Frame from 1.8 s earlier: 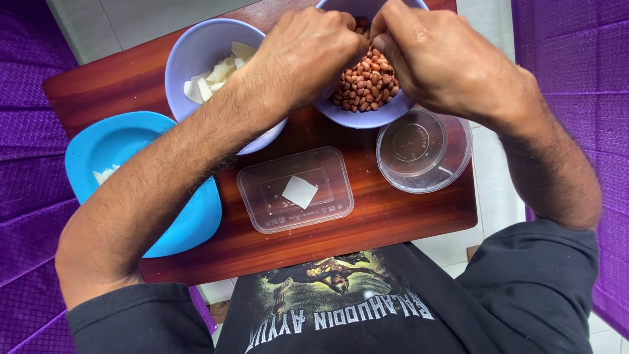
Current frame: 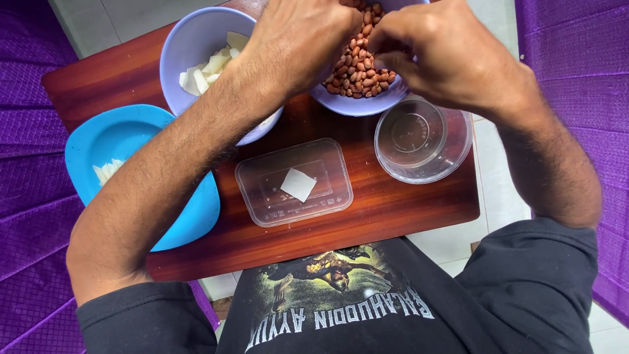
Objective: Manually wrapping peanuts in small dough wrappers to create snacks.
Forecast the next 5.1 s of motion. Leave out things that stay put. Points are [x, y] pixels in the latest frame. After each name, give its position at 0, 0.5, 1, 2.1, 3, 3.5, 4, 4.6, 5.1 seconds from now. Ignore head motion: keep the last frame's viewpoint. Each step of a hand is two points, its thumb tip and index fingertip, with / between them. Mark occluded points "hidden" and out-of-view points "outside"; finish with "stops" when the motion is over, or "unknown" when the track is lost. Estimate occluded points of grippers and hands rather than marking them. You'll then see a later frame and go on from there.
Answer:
right hand: [383, 59]/[378, 50] [356, 60]/[355, 54] [393, 73]/[400, 73] [362, 70]/[370, 68] [340, 102]/[330, 101] [298, 189]/[289, 187] [297, 196]/[292, 198] [296, 201]/[294, 201] [294, 197]/[297, 192]

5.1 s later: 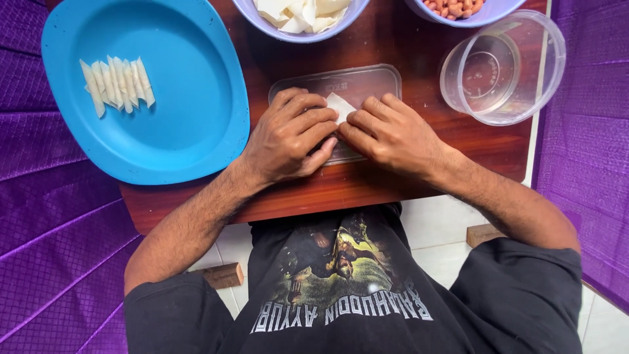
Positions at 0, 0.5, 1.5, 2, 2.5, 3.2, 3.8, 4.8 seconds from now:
small white dough wrapper: [340, 108] [336, 100] [338, 95] stops
left hand: [338, 133]/[336, 126] [340, 120]/[336, 116] [338, 114]/[337, 114] [337, 114]/[336, 112] [336, 108]/[333, 112] [336, 106]/[330, 110] [336, 109]/[331, 109] [337, 103]/[333, 106]
right hand: [346, 128]/[346, 126] [348, 114]/[348, 109] [350, 113]/[348, 111] [347, 114]/[347, 111] [349, 111]/[343, 109] [341, 115]/[343, 109] [341, 109]/[345, 105] [343, 107]/[346, 103]

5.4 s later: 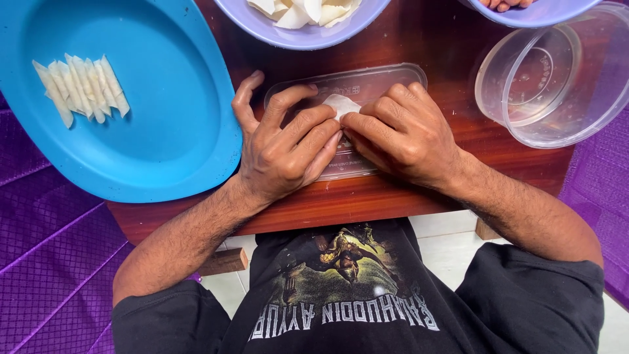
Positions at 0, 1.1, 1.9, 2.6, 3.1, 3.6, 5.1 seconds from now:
right hand: [347, 124]/[348, 117] [345, 126]/[347, 120] [345, 126]/[343, 117] [344, 131]/[343, 117] [341, 131]/[341, 120] [338, 133]/[341, 117] [345, 130]/[350, 121]

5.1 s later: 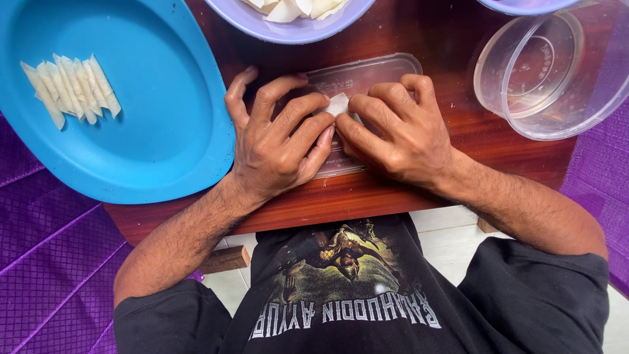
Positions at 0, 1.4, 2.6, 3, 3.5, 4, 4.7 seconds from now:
small white dough wrapper: [337, 106] [337, 105] [337, 102] [337, 114] [338, 117] [343, 122] [324, 135]
left hand: [328, 117]/[324, 119] [329, 112]/[327, 110] [327, 106]/[329, 102] [330, 114]/[329, 112] [332, 115]/[331, 110] [349, 147]/[346, 135] [335, 141]/[332, 132]
right hand: [339, 125]/[345, 116] [340, 116]/[345, 111] [344, 106]/[345, 105] [343, 111]/[345, 110] [342, 114]/[348, 113] [359, 133]/[360, 118] [353, 148]/[344, 133]

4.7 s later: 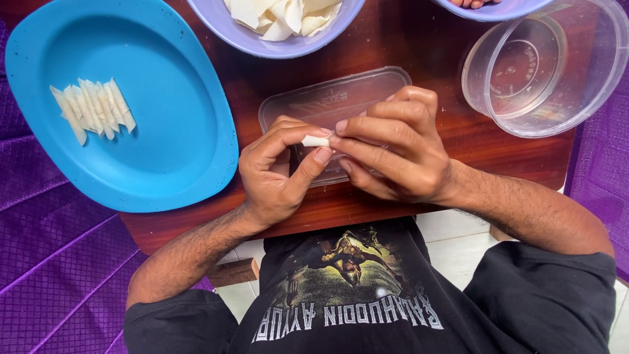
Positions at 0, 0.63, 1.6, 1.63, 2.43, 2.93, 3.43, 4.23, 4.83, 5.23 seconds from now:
small white dough wrapper: [316, 142] [325, 153] [328, 160] [328, 160] [329, 157] [332, 160] [332, 158] [337, 161] [339, 159] [344, 166]
left hand: [327, 148]/[324, 139] [331, 157]/[323, 149] [333, 161]/[325, 156] [333, 160]/[325, 156] [330, 161]/[330, 157] [332, 166]/[329, 158] [333, 165]/[330, 157] [335, 165]/[333, 157] [338, 165]/[333, 157] [345, 173]/[341, 161]
right hand: [343, 153]/[335, 140] [348, 155]/[354, 137] [451, 147]/[529, 83] [455, 148]/[531, 83] [410, 190]/[408, 170] [370, 171]/[356, 168] [374, 171]/[363, 164] [373, 171]/[359, 154] [368, 172]/[362, 157] [355, 156]/[361, 122]

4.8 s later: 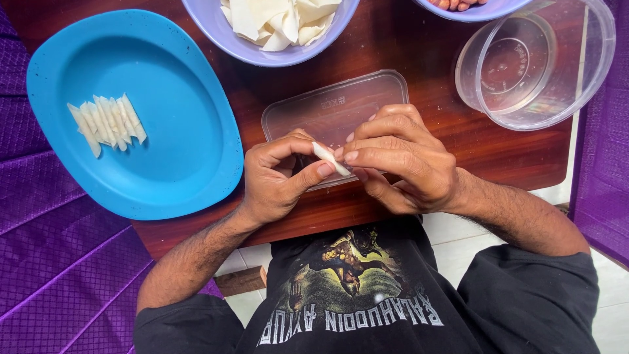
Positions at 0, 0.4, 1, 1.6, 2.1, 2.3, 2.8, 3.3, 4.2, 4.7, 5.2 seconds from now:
left hand: [332, 166]/[327, 159] [339, 174]/[335, 162] [340, 173]/[336, 163] [341, 175]/[335, 164] [341, 174]/[335, 165] [344, 179]/[335, 170] [345, 179]/[337, 168] [341, 172]/[337, 161] [336, 164]/[328, 146] [340, 173]/[332, 152] [336, 181]/[324, 144]
right hand: [358, 170]/[351, 156] [346, 156]/[350, 123] [343, 159]/[346, 121] [341, 161]/[341, 134] [344, 163]/[344, 136] [342, 163]/[346, 144] [345, 162]/[348, 148] [343, 161]/[341, 133] [371, 120]/[355, 118] [334, 167]/[332, 163] [338, 169]/[337, 165]

